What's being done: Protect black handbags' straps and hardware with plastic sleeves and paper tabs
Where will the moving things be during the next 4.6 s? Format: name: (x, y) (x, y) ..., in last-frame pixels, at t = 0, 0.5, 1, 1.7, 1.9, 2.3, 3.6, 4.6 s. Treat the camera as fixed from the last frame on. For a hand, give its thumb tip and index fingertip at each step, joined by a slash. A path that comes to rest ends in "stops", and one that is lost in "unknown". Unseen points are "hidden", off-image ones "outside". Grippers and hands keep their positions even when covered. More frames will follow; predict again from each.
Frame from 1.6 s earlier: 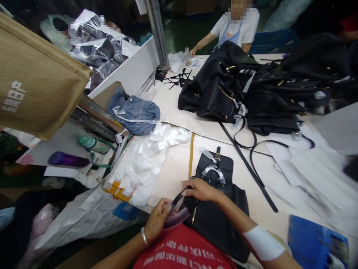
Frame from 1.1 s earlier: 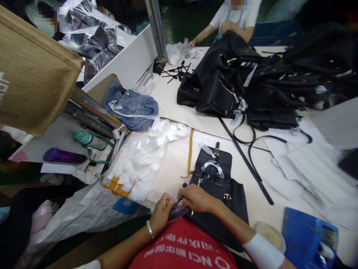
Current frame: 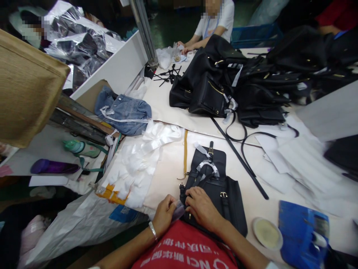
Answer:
clear plastic strap sleeve: (178, 211) (178, 210) (179, 199) (178, 180) (182, 177) (183, 175) (184, 177) (170, 188)
left hand: (177, 202)/(176, 208) (180, 205)/(176, 208) (184, 192)/(180, 197) (187, 173)/(187, 176) (193, 167)/(192, 170) (199, 166)/(196, 169) (202, 165)/(201, 168) (204, 164)/(203, 166)
right hand: (188, 210)/(187, 207) (192, 199)/(192, 197) (197, 192)/(195, 190) (202, 172)/(200, 172) (205, 167)/(202, 168) (207, 166)/(205, 168) (212, 163)/(208, 160) (214, 167)/(212, 169)

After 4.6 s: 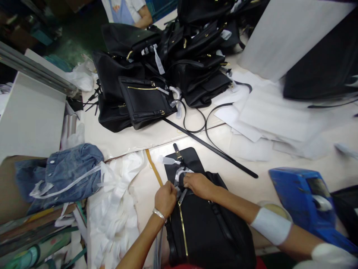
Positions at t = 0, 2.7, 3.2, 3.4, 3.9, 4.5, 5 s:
black backpack with gold zipper: (205, 217) (190, 197) (199, 186) (199, 186) (199, 215) (195, 222) (201, 229)
clear plastic strap sleeve: (161, 228) (151, 157) (164, 157) stops
white foam wrapping sheet: hidden hidden hidden hidden (258, 151) (189, 232) (196, 249)
left hand: (174, 188)/(174, 192) (145, 223)/(149, 215) unknown
right hand: (186, 185)/(186, 187) (195, 231)/(193, 227) (235, 170)/(229, 159) (248, 159)/(249, 148) (262, 149)/(255, 144) (205, 230)/(198, 216) (212, 256)/(205, 243)

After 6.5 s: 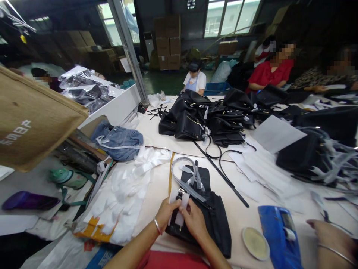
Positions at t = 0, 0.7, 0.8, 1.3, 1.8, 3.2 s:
white foam wrapping sheet: (178, 207) (175, 204) (176, 204) (175, 202) (178, 202) (180, 198)
left hand: (182, 200)/(184, 198) (178, 197)/(184, 194) (178, 195)/(184, 192) (178, 194)/(183, 192) (180, 195)/(184, 195) (180, 199)/(183, 200)
right hand: (183, 206)/(183, 199) (182, 191)/(182, 191) (181, 190)/(182, 191) (180, 189)/(181, 188) (183, 196)/(180, 194) (185, 195)/(188, 201)

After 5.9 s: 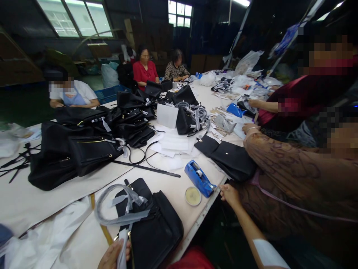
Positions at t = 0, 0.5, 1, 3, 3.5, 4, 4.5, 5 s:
black backpack with gold zipper: hidden (145, 233) (143, 233) (131, 246) (124, 252) (124, 245) (123, 249) (127, 244)
white foam wrapping sheet: hidden (120, 255) (120, 258) (111, 266) outside outside outside (105, 268)
right hand: (220, 185)/(220, 190) (198, 219)/(201, 216) (213, 178)/(217, 182) (189, 204)/(190, 202) (113, 245)/(111, 245) (116, 242)/(121, 236) (109, 240)/(113, 240) (115, 263)/(116, 253)

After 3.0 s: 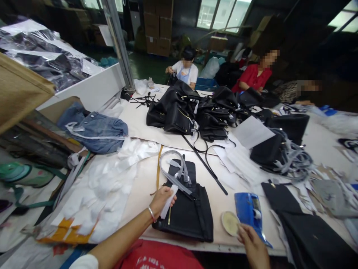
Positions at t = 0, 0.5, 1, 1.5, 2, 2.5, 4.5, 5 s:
black backpack with gold zipper: (185, 205) (182, 204) (182, 200) (181, 202) (183, 202) (187, 199) (187, 206) (188, 203)
white foam wrapping sheet: (169, 202) (169, 202) (166, 205) (170, 206) (169, 201) (159, 197) (162, 197) (166, 198)
left hand: (174, 190)/(172, 193) (175, 192)/(173, 193) (170, 189)/(170, 192) (167, 193)/(171, 199) (166, 196)/(171, 198) (169, 200)/(171, 195) (174, 204)/(173, 198) (172, 207)/(172, 190)
right hand: (239, 232)/(236, 230) (178, 193)/(176, 191) (177, 192)/(177, 191) (175, 186)/(173, 188) (170, 202)/(170, 197) (163, 209)/(171, 194) (266, 253)/(265, 258) (175, 205)/(170, 206)

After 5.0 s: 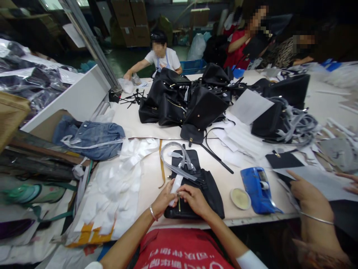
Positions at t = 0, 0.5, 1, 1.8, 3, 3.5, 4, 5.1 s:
black backpack with gold zipper: (194, 188) (192, 186) (193, 186) (189, 187) (201, 184) (200, 178) (199, 172) (191, 191)
white foam wrapping sheet: (176, 188) (176, 191) (174, 194) (167, 194) (166, 186) stops
white foam wrapping sheet: hidden hidden hidden hidden hidden (243, 152) (239, 157) (207, 190)
left hand: (179, 195)/(177, 179) (178, 195)/(179, 181) (175, 184)/(179, 181) (174, 183)/(177, 184) (209, 185)/(208, 188) unknown
right hand: (181, 192)/(177, 195) (179, 193)/(179, 181) (177, 190)/(181, 180) (175, 185)/(179, 180) (225, 179)/(223, 183) (235, 158)/(245, 152) (251, 155)/(248, 154) (214, 187)/(207, 180)

